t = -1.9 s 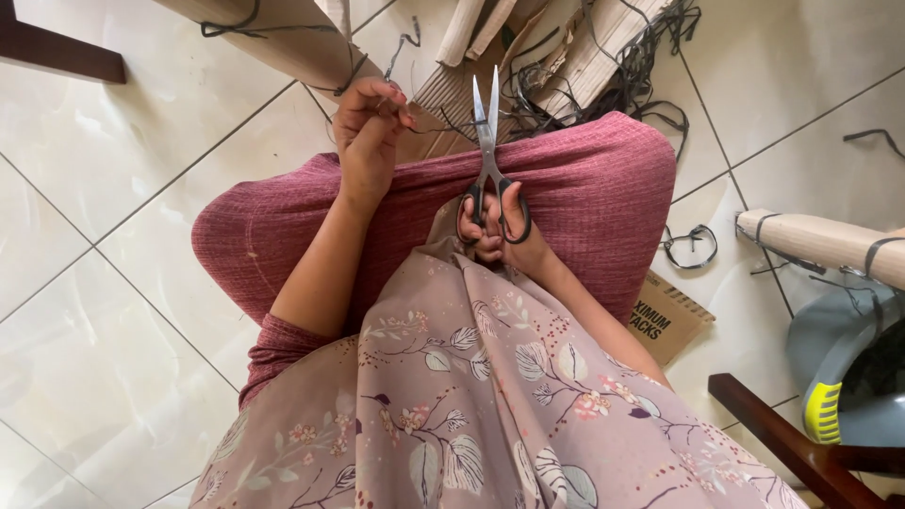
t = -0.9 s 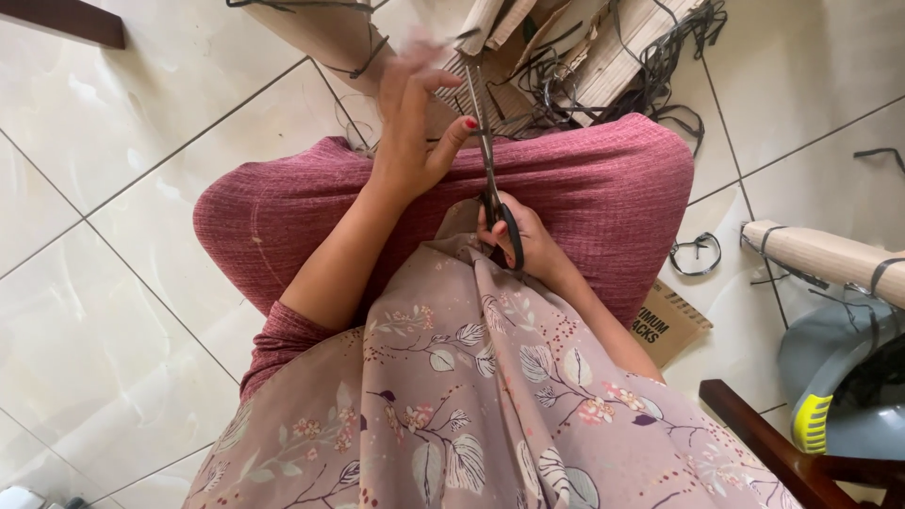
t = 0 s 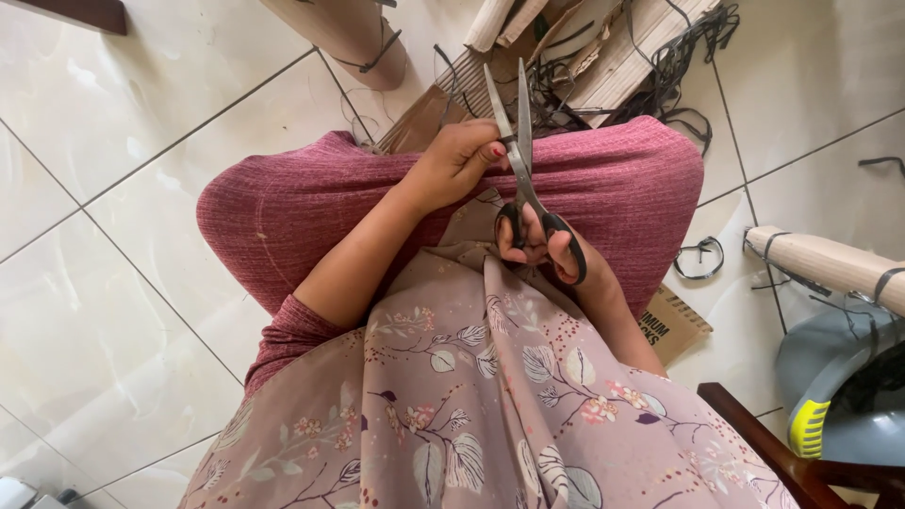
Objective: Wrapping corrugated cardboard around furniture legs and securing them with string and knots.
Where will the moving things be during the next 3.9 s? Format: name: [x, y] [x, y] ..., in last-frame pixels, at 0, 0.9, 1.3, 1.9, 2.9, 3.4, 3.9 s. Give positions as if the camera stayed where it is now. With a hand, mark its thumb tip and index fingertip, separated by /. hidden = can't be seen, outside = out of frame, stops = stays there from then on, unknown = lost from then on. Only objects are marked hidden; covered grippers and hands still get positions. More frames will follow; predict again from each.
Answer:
black-handled scissors: [522, 177] [558, 103] [516, 76] [517, 59] [563, 18] [571, 4] outside
length of black string: [505, 140] [481, 107] [478, 103] [486, 102] [457, 66] [466, 67] [456, 61]
left hand: [506, 142]/[501, 167] [476, 116]/[478, 139] [479, 112]/[472, 136] [482, 110]/[473, 132] [439, 71]/[453, 95] [448, 76]/[456, 105] [438, 16]/[462, 36]
right hand: [567, 238]/[500, 242] [513, 151]/[513, 153] [481, 108]/[482, 97] [490, 104]/[491, 107] [549, 10]/[555, 10] [557, 16]/[563, 18] outside/[572, 13]

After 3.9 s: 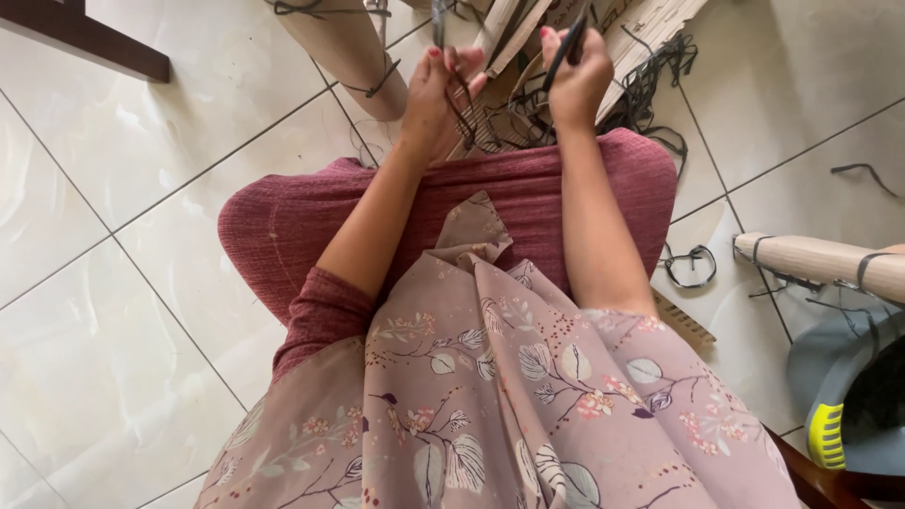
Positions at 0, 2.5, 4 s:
black-handled scissors: [577, 31] [527, 137] [511, 143]
length of black string: [455, 88] [442, 43] [453, 66]
left hand: [439, 52]/[459, 67] outside [441, 26]/[450, 30]
right hand: [546, 35]/[551, 46] [551, 154]/[509, 185] [549, 173]/[490, 197]

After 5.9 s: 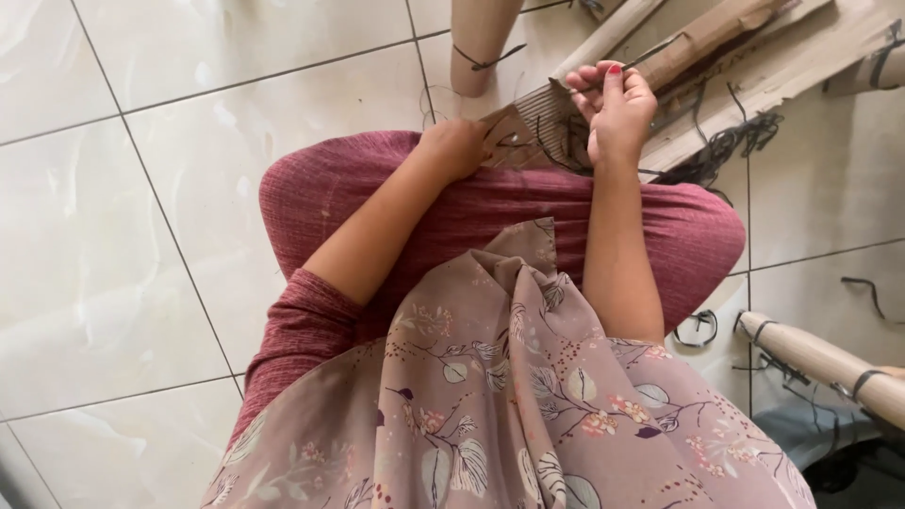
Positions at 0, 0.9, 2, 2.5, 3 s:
length of black string: [554, 102] [490, 72] [451, 64] [489, 80] [488, 53]
left hand: [492, 152]/[481, 136] [448, 110]/[437, 94] [396, 113]/[407, 116] [472, 110]/[487, 99] [469, 79]/[491, 88]
right hand: [614, 66]/[599, 71] [539, 56]/[529, 50] [511, 74]/[507, 64] [488, 105]/[492, 102] [489, 77]/[493, 75]

